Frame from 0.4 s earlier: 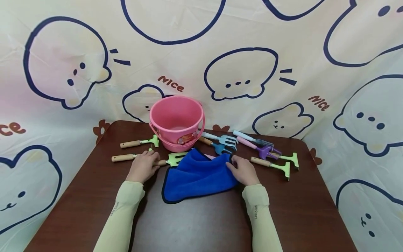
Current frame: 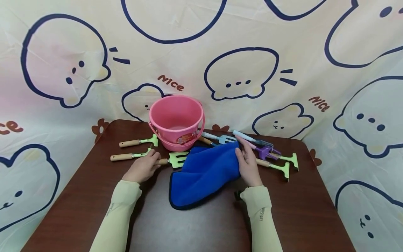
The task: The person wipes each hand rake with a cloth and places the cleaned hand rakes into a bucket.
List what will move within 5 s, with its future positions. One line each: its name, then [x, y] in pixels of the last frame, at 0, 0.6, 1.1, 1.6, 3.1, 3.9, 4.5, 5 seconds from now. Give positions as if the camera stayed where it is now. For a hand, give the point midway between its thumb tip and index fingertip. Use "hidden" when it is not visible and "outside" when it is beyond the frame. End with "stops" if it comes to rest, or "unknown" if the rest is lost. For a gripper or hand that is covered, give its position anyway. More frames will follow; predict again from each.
blue cloth with dark backing: [204, 174] [239, 155] [222, 156] [213, 162] hidden [212, 166] [219, 163] [240, 156]
green three-prong fork with wooden handle: [168, 161] [177, 152] [207, 151] [205, 154] [206, 157] [211, 151] [213, 163] [209, 162]
left hand: [156, 163] [167, 160] [201, 159] [203, 164] [201, 168] [205, 170] [206, 177] [204, 170]
right hand: [231, 143] [243, 143] [227, 141] [213, 146] unknown

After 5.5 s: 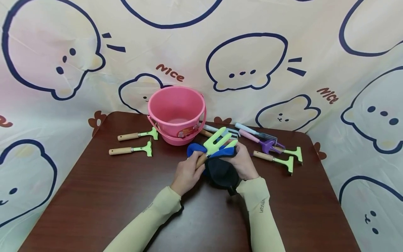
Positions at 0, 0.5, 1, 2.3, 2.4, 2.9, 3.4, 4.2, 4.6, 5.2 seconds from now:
blue cloth with dark backing: [219, 165] [218, 165] [220, 164] [209, 151] [211, 152] [220, 157] [209, 162] stops
green three-prong fork with wooden handle: [208, 154] [208, 153] [211, 153] [212, 132] [210, 133] [191, 142] [204, 149] [201, 152] stops
left hand: [201, 160] [202, 161] [203, 163] [195, 160] [195, 158] [188, 148] [199, 157] [192, 151] [190, 150] [188, 148]
right hand: [215, 145] [217, 148] [225, 146] [199, 150] [199, 151] [214, 149] [208, 143] [205, 147] [202, 150] [203, 151]

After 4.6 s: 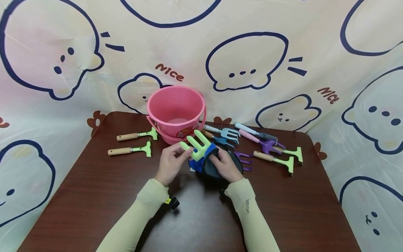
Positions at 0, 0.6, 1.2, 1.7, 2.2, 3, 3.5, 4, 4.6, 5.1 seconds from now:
green three-prong fork with wooden handle: [202, 153] [201, 152] [194, 144] [170, 119] [164, 118] [178, 120] stops
small green rake with wooden handle: [131, 150] [131, 150] [131, 150] [131, 150] [131, 150] [131, 150] [131, 150] [131, 150] [133, 146] [149, 142]
left hand: [189, 150] [187, 148] [172, 139] [146, 122] [145, 118] [145, 119] [142, 135] [126, 152] [128, 151] [150, 147]
right hand: [202, 150] [203, 151] [210, 153] [224, 145] [224, 145] [220, 148] [221, 149] [221, 149] [226, 145] [226, 144]

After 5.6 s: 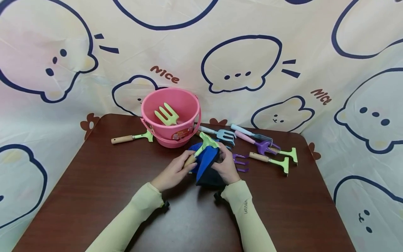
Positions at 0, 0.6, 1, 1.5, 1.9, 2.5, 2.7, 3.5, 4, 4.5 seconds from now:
blue cloth with dark backing: [208, 167] [205, 166] [206, 165] [206, 164] [208, 164] [212, 164] [212, 163] [214, 162] [214, 160] [215, 156]
small green rake with wooden handle: [197, 153] [202, 150] [205, 146] [200, 154] [202, 155] [200, 155] [200, 155] [199, 154] [197, 152] [197, 151]
right hand: [203, 150] [203, 150] [208, 144] [210, 145] [211, 145] [214, 145] [216, 146] [216, 144] [218, 144] [220, 140]

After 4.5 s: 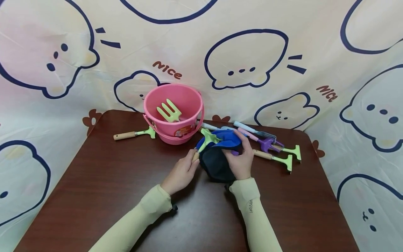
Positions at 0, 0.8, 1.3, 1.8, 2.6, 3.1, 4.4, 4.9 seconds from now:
small green rake with wooden handle: [201, 149] [208, 151] [207, 151] [204, 150] [204, 162] [203, 163] [204, 154] [203, 152]
left hand: [196, 157] [202, 165] [202, 165] [199, 161] [201, 165] [202, 166] [199, 160] [195, 156]
right hand: [223, 138] [219, 144] [218, 144] [227, 139] [217, 144] [218, 145] [218, 140] [232, 134]

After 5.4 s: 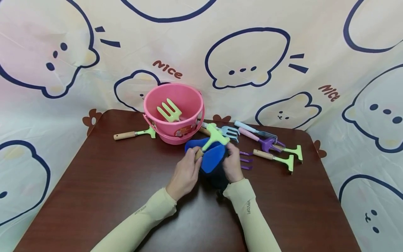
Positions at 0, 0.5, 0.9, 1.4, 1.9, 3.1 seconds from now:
blue cloth with dark backing: [213, 161] [213, 159] [208, 165] [208, 178] [206, 174] [209, 171]
small green rake with wooden handle: [204, 149] [214, 151] [208, 150] [198, 158] [193, 160] [192, 156]
left hand: [198, 155] [206, 164] [194, 148] [199, 154] [194, 156] [178, 144]
right hand: [215, 142] [210, 144] [202, 154] [192, 168] [189, 168] [202, 156]

